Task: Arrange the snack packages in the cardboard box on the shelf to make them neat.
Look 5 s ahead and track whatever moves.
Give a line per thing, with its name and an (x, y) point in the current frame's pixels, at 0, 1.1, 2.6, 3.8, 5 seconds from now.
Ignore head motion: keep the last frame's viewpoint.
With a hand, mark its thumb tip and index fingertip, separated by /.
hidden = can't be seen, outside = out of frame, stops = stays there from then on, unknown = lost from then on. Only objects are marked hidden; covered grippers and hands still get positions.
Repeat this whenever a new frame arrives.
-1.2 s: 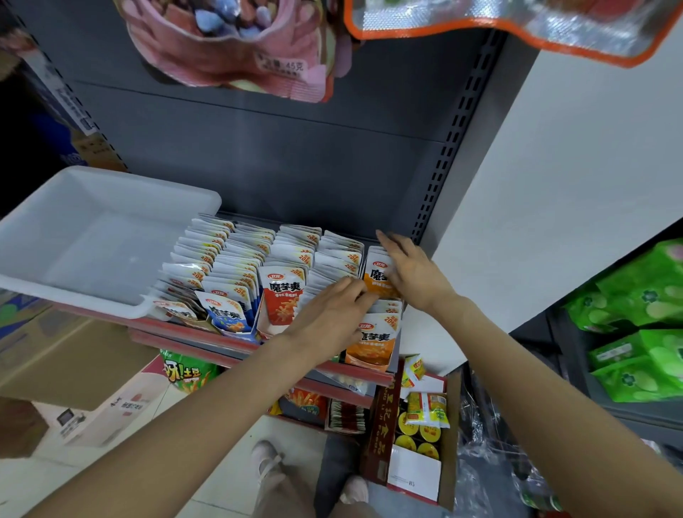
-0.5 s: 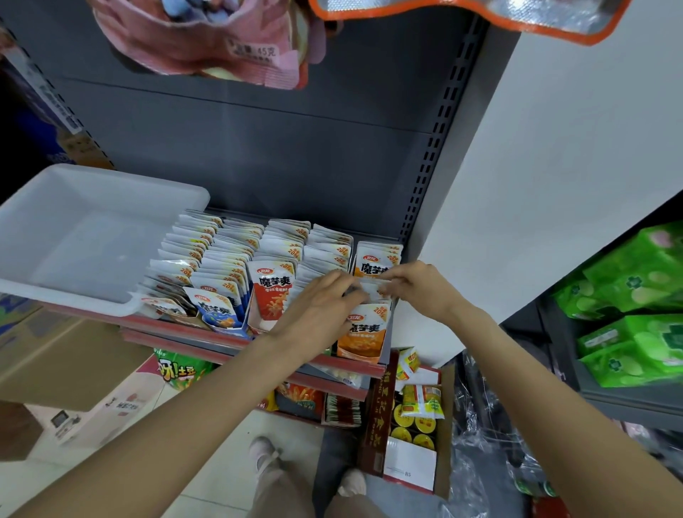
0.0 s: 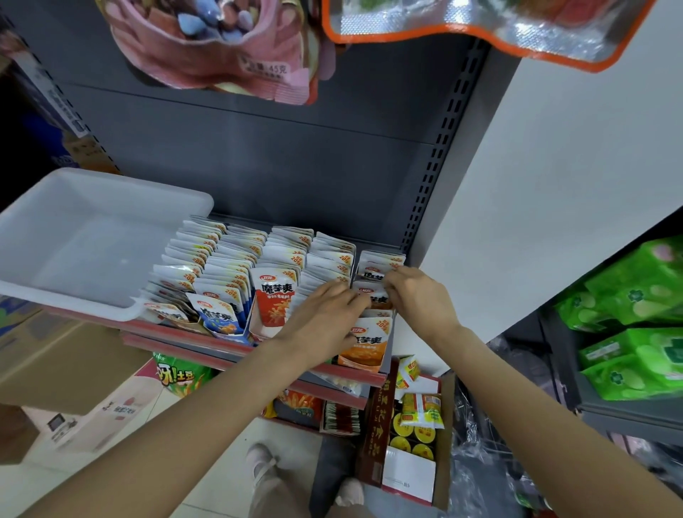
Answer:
row of orange-and-white snack packets: (369, 324) (370, 324) (375, 306) (366, 297) (366, 297)
left hand: (362, 328)/(374, 294) (366, 315)/(374, 291) (373, 284)/(380, 238) (284, 256)/(293, 221) (278, 265)/(294, 230)
right hand: (393, 284)/(388, 287) (388, 302)/(388, 312) (382, 294)/(404, 245) (289, 291)/(328, 249) (301, 284)/(327, 254)

